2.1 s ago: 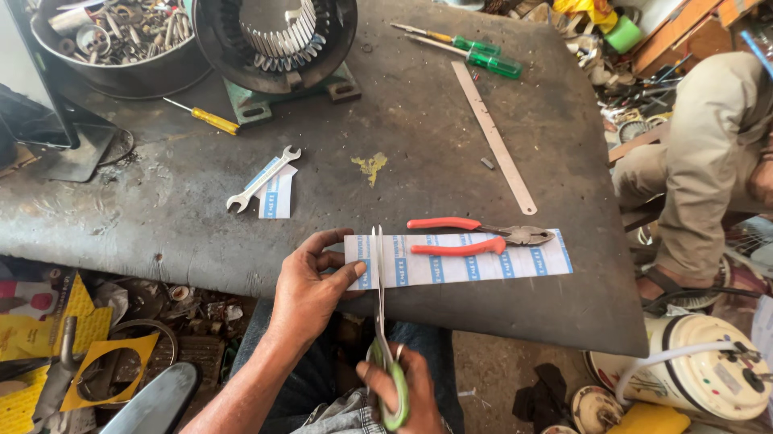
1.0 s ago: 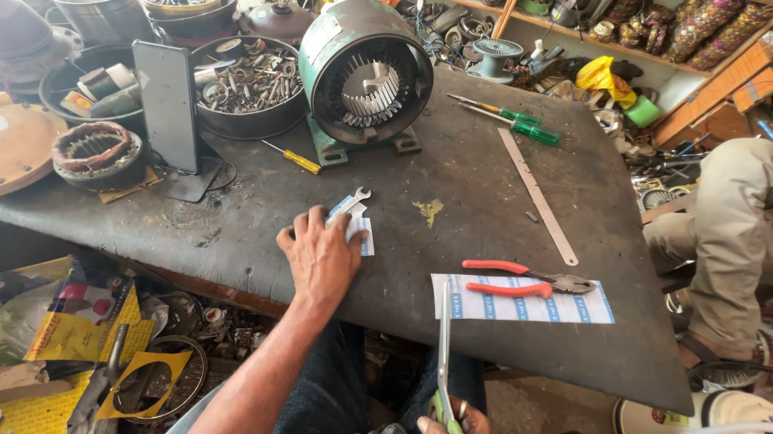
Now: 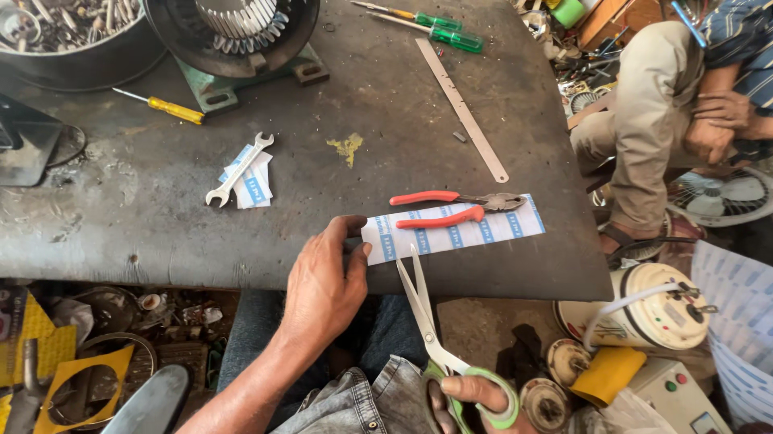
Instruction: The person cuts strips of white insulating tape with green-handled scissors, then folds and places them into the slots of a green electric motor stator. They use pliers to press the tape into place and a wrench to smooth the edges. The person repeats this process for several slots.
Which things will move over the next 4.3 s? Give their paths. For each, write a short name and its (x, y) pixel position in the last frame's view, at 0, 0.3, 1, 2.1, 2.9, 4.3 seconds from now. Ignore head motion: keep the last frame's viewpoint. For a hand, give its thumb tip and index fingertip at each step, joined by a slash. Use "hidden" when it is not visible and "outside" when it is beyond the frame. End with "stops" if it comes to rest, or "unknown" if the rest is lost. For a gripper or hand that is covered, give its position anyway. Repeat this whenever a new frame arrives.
green-handled scissors: (435, 345) (418, 331) (384, 334) (380, 317) (403, 308) (438, 368)
white and blue insulating strip: (453, 230) (454, 229) (436, 242) (432, 244) (458, 232) (451, 241)
silver wrench: (239, 170) (239, 170) (239, 170) (239, 170) (239, 154) (238, 166)
left hand: (363, 248)/(357, 222) (383, 236)/(343, 199) (360, 258)/(346, 238) (361, 257)/(344, 235) (252, 187)/(242, 175) (364, 263)/(365, 230)
right hand: (460, 421)/(447, 384) (423, 365)/(421, 359) (377, 373)/(387, 353) (370, 359)/(374, 359) (388, 346)/(398, 326) (464, 404)/(430, 405)

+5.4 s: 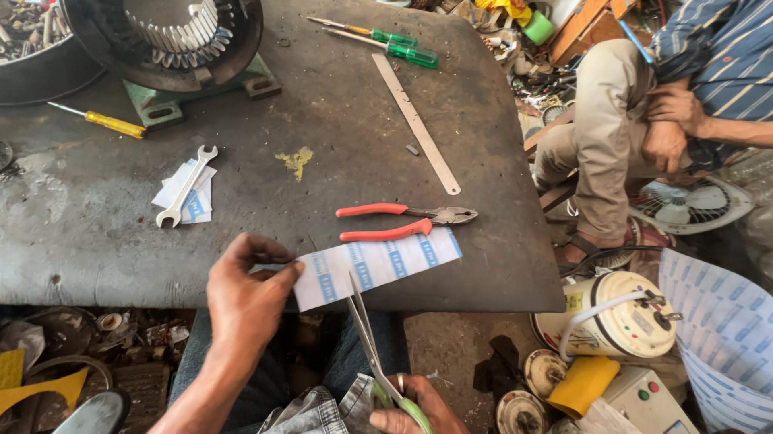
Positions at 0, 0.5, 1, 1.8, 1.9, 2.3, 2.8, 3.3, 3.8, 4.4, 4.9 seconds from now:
green-handled scissors: (374, 365) (374, 377) (332, 354) (339, 357) (341, 357) (341, 356) (335, 335) (359, 323) (353, 336) (365, 341) (406, 400)
silver wrench: (187, 187) (187, 187) (187, 187) (187, 187) (187, 187) (187, 187) (187, 187) (191, 163) (199, 162) (203, 164) (188, 185)
small cut insulation piece: hidden hidden hidden hidden hidden hidden hidden (217, 194) (220, 191) (219, 190) (208, 207)
left hand: (297, 264)/(284, 256) (279, 289)/(239, 265) (289, 287)/(282, 270) (294, 290)/(289, 275) (294, 290)/(289, 274) (294, 289)/(290, 273) (295, 286)/(289, 270) (221, 201)/(210, 198) (198, 179)/(185, 162) (217, 187)/(193, 161) (285, 287)/(283, 249)
right hand: (384, 408)/(394, 383) (383, 432)/(389, 393) (318, 394)/(334, 399) (329, 397)/(341, 373) (333, 397)/(350, 366) (329, 396)/(339, 396) (325, 372)/(333, 371) (342, 357)/(351, 339) (337, 370)/(348, 355) (354, 384)/(360, 367) outside/(398, 426)

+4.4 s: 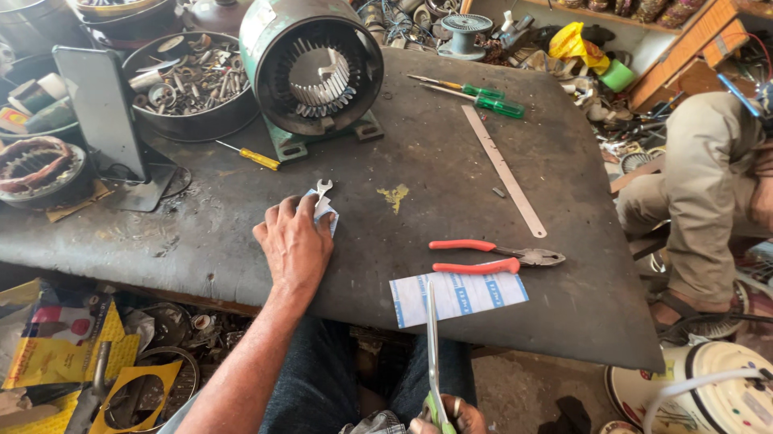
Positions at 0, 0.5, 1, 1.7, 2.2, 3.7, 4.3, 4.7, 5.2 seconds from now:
green-handled scissors: (435, 376) outside (457, 402) (422, 373) (418, 374) (445, 355) (449, 373) (461, 393) (483, 372)
silver wrench: (320, 197) (310, 214) (310, 214) (310, 214) (310, 214) (319, 198) (319, 197) (319, 216) (319, 216)
left hand: (328, 217)/(313, 194) (383, 310)/(384, 276) (393, 314)/(387, 252) (405, 291)/(393, 269) (405, 294)/(392, 272) (339, 232)/(328, 216) (325, 219)/(321, 213) (424, 295)/(403, 244) (430, 280)/(421, 259)
right hand: (422, 418)/(428, 402) outside outside/(463, 423) (403, 405)/(413, 420) (400, 406)/(405, 411) (427, 390)/(434, 378) (423, 401)/(445, 392) outside/(459, 408) (462, 431)/(480, 404)

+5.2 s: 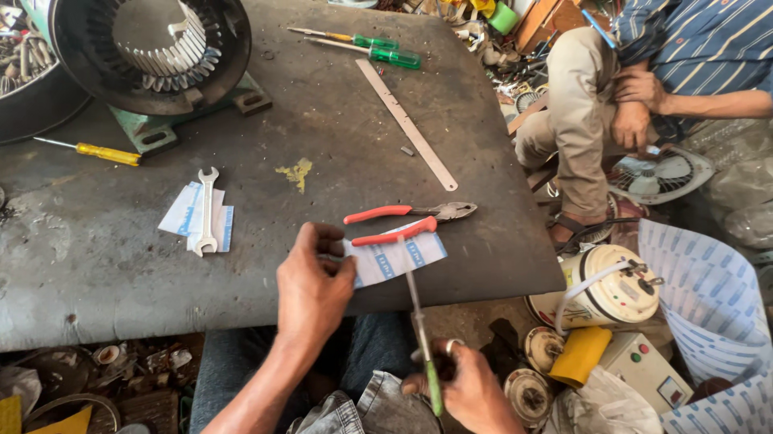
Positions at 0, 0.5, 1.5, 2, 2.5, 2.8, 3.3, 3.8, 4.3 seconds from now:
green-handled scissors: (420, 328) (440, 179) (433, 395) (370, 397) (337, 370) (330, 370) (331, 367) (335, 363) (334, 336)
white and blue insulating strip: (394, 256) (349, 286) (332, 299) (332, 283) (334, 281) (333, 282) (335, 282) (334, 278) (337, 274)
red-handled pliers: (417, 219) (417, 218) (366, 232) stops
left hand: (351, 255)/(338, 235) (297, 302)/(281, 281) (276, 343)/(269, 329) (279, 315)/(271, 301) (290, 311)/(273, 295) (289, 312)/(270, 293) (290, 311)/(272, 295) (291, 307)/(273, 289) (294, 304)/(275, 285)
right hand: (409, 388)/(422, 357) (467, 221)/(473, 187) (445, 409)/(441, 365) outside/(400, 414) (336, 424)/(343, 423) (325, 416)/(330, 414) (321, 412)/(327, 407) (329, 407)/(333, 408) (330, 375)/(331, 371)

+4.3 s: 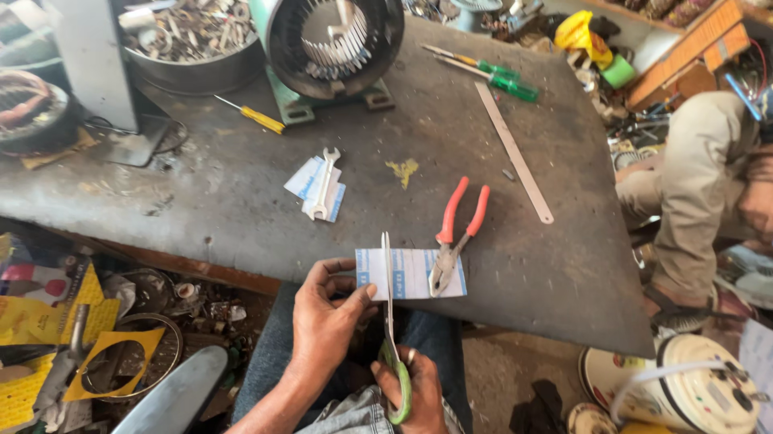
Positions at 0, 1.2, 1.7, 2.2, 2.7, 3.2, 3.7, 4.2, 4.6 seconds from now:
green-handled scissors: (390, 333) (416, 390) (432, 399) (417, 368) (405, 358) (403, 360) (404, 360) (399, 358) (401, 334)
left hand: (370, 288)/(356, 267) (362, 281)/(359, 232) (392, 297)/(398, 261) (397, 267)/(392, 255) (393, 296)/(382, 259) stops
right hand: (378, 368)/(379, 365) outside/(431, 406) outside/(450, 423) (416, 408)/(419, 389) (392, 395)/(394, 399) (386, 396)/(390, 401) (389, 395)/(395, 398) (387, 398)/(390, 401) (390, 371)/(392, 374)

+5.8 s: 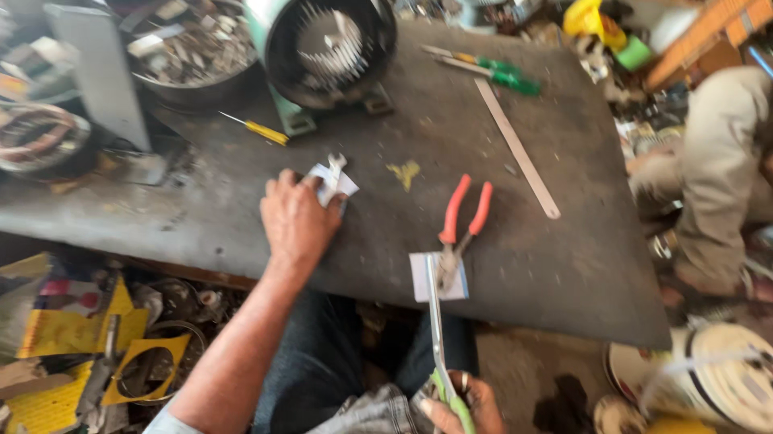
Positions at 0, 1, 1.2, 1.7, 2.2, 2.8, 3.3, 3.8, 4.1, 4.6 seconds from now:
green-handled scissors: (438, 356) (479, 399) (485, 404) (491, 406) (474, 398) (464, 361) (448, 336) (447, 330) (445, 330) (451, 310)
white and blue insulating strip: (438, 276) (434, 284) (434, 284) (435, 284) (457, 293) (450, 251) (452, 250) (452, 252) (451, 251) (458, 245)
small cut insulation piece: (319, 176) (308, 188) stops
left hand: (341, 197)/(320, 178) (413, 324)/(430, 275) (414, 324)/(428, 282) (416, 320)/(429, 283) (437, 305)/(443, 273) (441, 260)/(437, 235) (446, 263)/(440, 231) (445, 264)/(441, 233) (446, 264)/(442, 233) (453, 254)/(450, 224)
right hand: (430, 409)/(434, 398) outside/(499, 420) outside/(507, 429) outside/(506, 427) outside/(486, 417) (444, 415)/(456, 381) (428, 367)/(433, 368) (427, 360)/(434, 360) (427, 358)/(433, 365) (430, 335)/(435, 339)

